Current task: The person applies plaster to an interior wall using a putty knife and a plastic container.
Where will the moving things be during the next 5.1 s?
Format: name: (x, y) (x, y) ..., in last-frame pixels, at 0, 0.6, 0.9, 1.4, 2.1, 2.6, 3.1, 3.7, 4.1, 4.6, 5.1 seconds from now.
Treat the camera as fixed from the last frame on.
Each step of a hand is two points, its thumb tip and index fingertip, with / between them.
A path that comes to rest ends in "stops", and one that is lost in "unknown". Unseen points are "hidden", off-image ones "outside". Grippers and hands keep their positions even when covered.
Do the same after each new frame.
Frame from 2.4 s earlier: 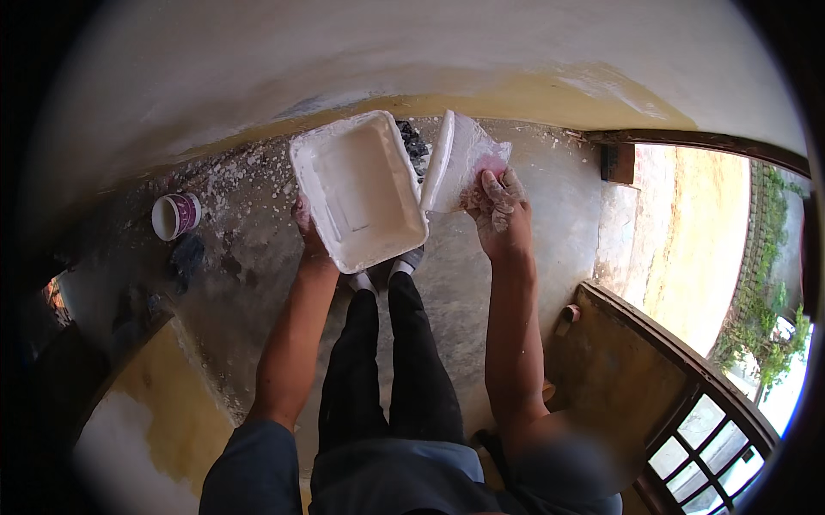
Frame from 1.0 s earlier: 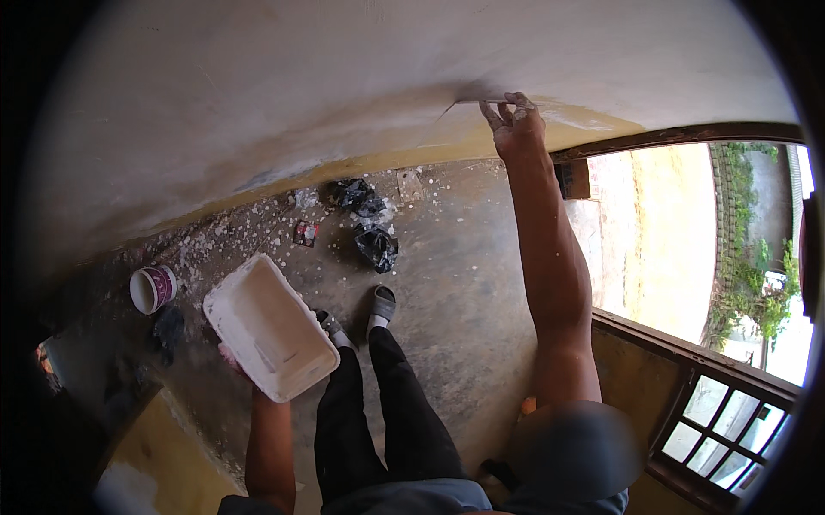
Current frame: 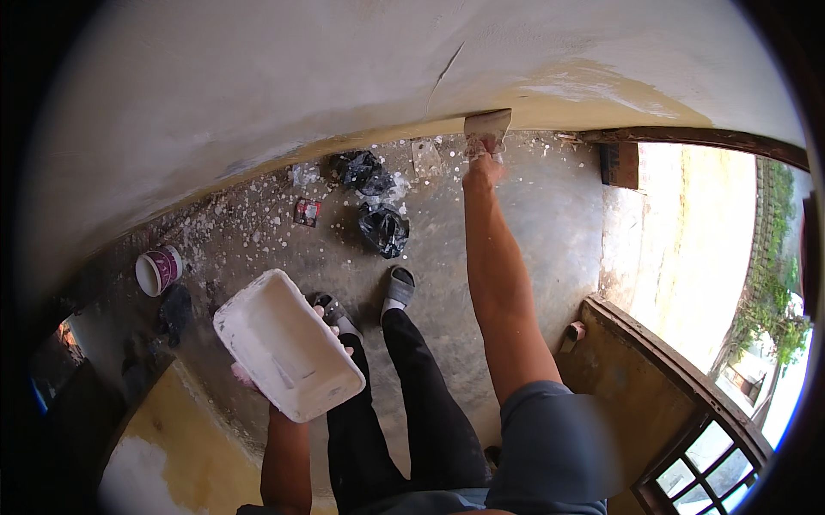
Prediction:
white rectangular plastic container: (287, 345) (276, 368) (265, 371) (249, 384) (238, 398) (248, 394) (243, 398) (241, 395) (240, 397) (240, 399) (227, 401)
wide plaster-covered putty knife: (487, 130) (454, 109) (545, 37) (524, 133) (455, 63) (402, 109) (583, 70) (602, 54) (379, 125) (391, 145) (360, 61)
left hand: (230, 374)/(287, 301) (224, 397)/(271, 322) (210, 392)/(251, 327) (201, 403)/(242, 339) (193, 419)/(236, 356) (197, 414)/(247, 348) (197, 422)/(243, 353) (192, 418)/(239, 351) unknown
right hand: (476, 137)/(482, 135) (458, 102)/(454, 101) (587, 27)/(546, 29) (466, 165)/(523, 129) (425, 99)/(479, 60) (409, 148)/(431, 98) (560, 88)/(582, 66) (586, 72)/(610, 54) (373, 153)/(388, 124) (382, 156)/(405, 134) (329, 88)/(376, 40)

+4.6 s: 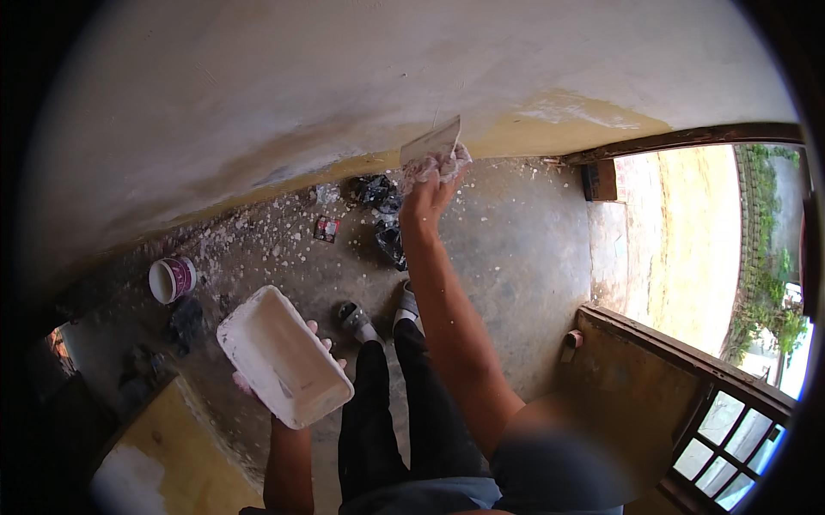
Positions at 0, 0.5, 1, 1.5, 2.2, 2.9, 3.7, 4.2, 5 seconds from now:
white rectangular plastic container: (285, 357) (270, 361) (282, 357) (307, 332) (312, 314) (319, 306) (294, 333) (263, 361) (253, 366)
wide plaster-covered putty knife: (433, 149) (438, 83) (576, 121) (518, 145) (532, 141) (518, 156) (404, 159) (433, 131) (418, 100)
left hand: (233, 381)/(285, 317) (222, 383)/(272, 322) (232, 378)/(284, 320) (254, 357)/(305, 294) (260, 337)/(310, 278) (275, 323)/(318, 277) (244, 357)/(294, 297) (215, 383)/(262, 325) (207, 387)/(254, 329)
right hand: (427, 155)/(442, 143) (419, 95)/(446, 72) (567, 129)/(573, 119) (502, 149)/(511, 143) (517, 148)/(527, 147) (491, 153)/(501, 154) (400, 162)/(402, 157) (418, 150)/(434, 136) (416, 101)/(441, 94)

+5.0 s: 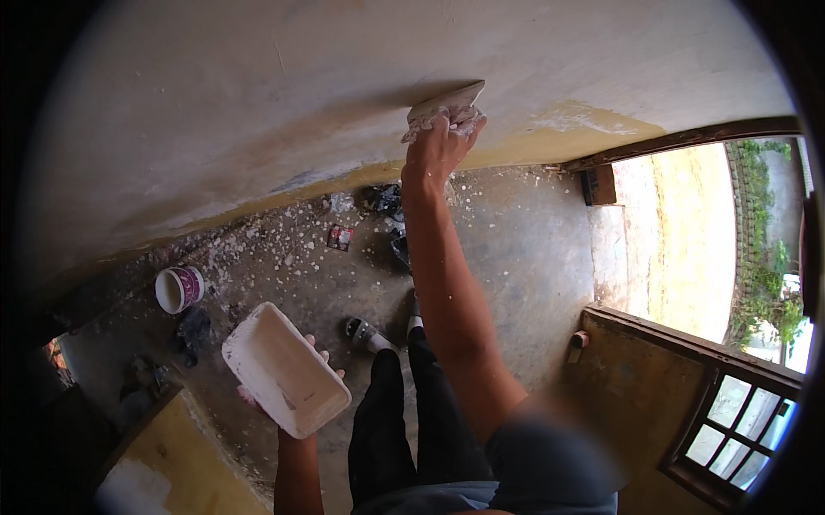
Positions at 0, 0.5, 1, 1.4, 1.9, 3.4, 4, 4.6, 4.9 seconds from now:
white rectangular plastic container: (286, 370) (288, 370) (306, 367) (313, 367) (321, 366) (370, 274) (394, 265) (382, 265) (362, 249)
wide plaster-covered putty knife: (445, 109) (478, 140) (496, 96) (468, 98) (462, 137) (391, 264) (396, 267) (428, 251) (448, 217)
left hand: (237, 394)/(285, 333) (242, 392)/(286, 335) (261, 387)/(302, 333) unknown
right hand: (444, 111)/(463, 105) (452, 160)/(458, 139) (476, 120)/(468, 96) (451, 130)/(435, 96) (461, 162)/(448, 137) (402, 275)/(416, 237) (416, 268)/(416, 252) (439, 252)/(443, 242) (463, 216)/(465, 204)

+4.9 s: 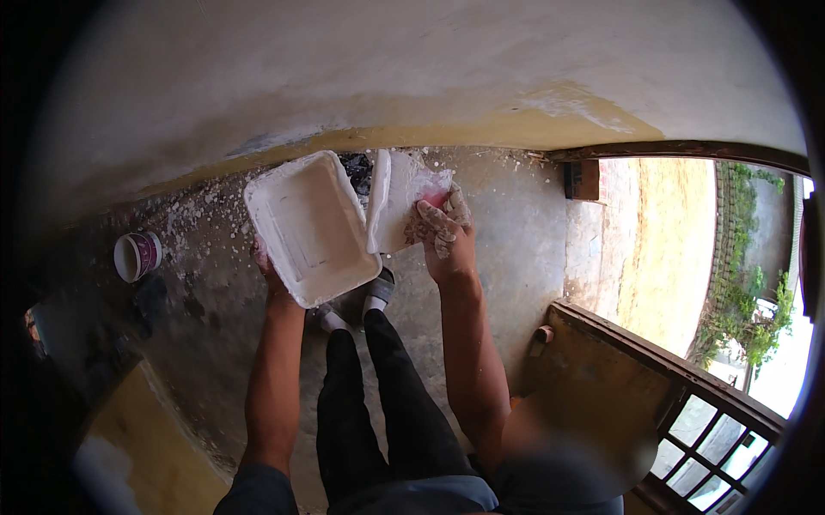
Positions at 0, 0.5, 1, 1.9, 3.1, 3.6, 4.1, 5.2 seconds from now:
white rectangular plastic container: (312, 228) (237, 344) (180, 375) (145, 385) (132, 306) (196, 348) (148, 329) hidden
wide plaster-covered putty knife: (407, 201) (471, 90) outside (389, 59) hidden (497, 100) (704, 28) (507, 125)
left hand: (247, 241)/(281, 206) (186, 360)/(209, 314) (134, 394)/(146, 345) (92, 412)/(104, 343) (52, 302)/(107, 207) (107, 369)/(148, 271) (62, 354)/(101, 237) unknown
right hand: (425, 202)/(430, 188) (478, 91)/(485, 85) unknown

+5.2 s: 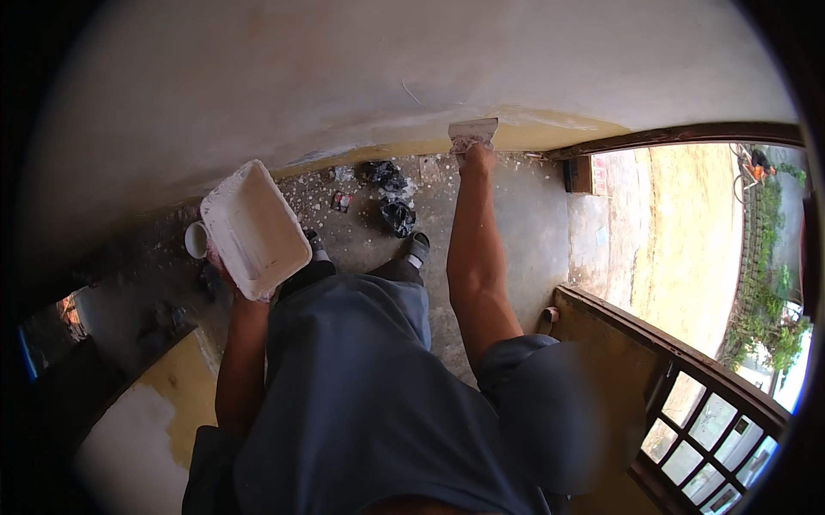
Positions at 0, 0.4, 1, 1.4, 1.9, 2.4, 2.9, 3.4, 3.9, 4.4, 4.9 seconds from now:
white rectangular plastic container: hidden hidden (248, 230) (245, 235) (232, 245) (238, 237) (222, 252) (227, 248) (244, 226) (255, 216) (241, 212)
wide plaster-covered putty knife: (473, 135) (465, 112) (502, 68) (458, 122) (408, 103) (444, 16) (421, 126) (366, 104) (397, 54) (470, 49) (473, 30)
right hand: (472, 136)/(473, 138) (468, 110)/(468, 109) (515, 64)/(508, 61) (465, 124)/(468, 118) (407, 102)/(409, 105) (459, 23)/(447, 21) (404, 135)/(407, 131) (367, 106)/(374, 99) (402, 84)/(402, 72) (451, 78)/(450, 53) (440, 58)/(438, 24)

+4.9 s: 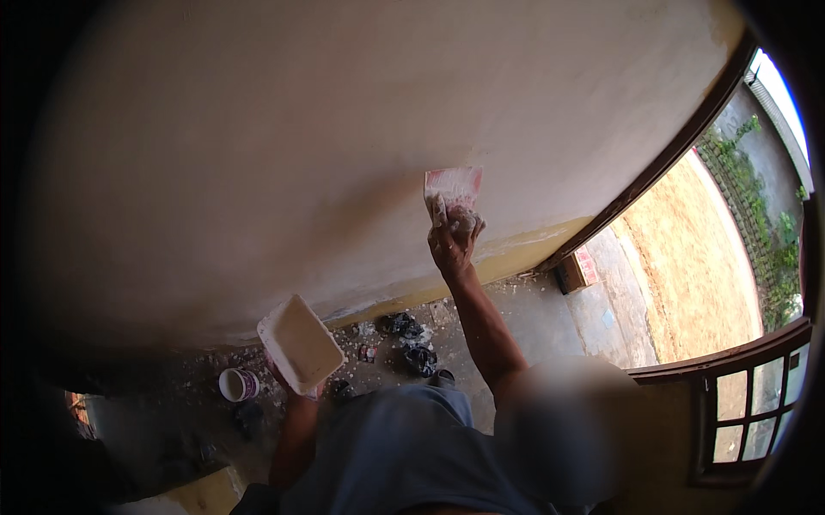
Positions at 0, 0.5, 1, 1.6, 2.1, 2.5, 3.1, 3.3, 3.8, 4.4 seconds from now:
white rectangular plastic container: (302, 345) (308, 339) (311, 340) (298, 341) (286, 355) stops
wide plaster-covered putty knife: (452, 197) (491, 193) (554, 165) (432, 166) (476, 204) (514, 192) (432, 240) (456, 219) (521, 208) (423, 223)
left hand: (268, 346)/(285, 318) (274, 339)/(292, 311) (276, 344)/(294, 314) (261, 345)/(282, 317) (251, 367)/(272, 336) (256, 374)/(279, 337) (259, 371)/(287, 332) (258, 373)/(283, 336) stops
right hand: (435, 221)/(430, 199) (473, 209)/(470, 187) (544, 178)/(558, 169) (431, 175)/(442, 165) (460, 219)/(456, 207) (508, 204)/(519, 192) (431, 248)/(422, 236) (447, 238)/(444, 229) (514, 220)/(529, 209) (426, 236)/(426, 222)

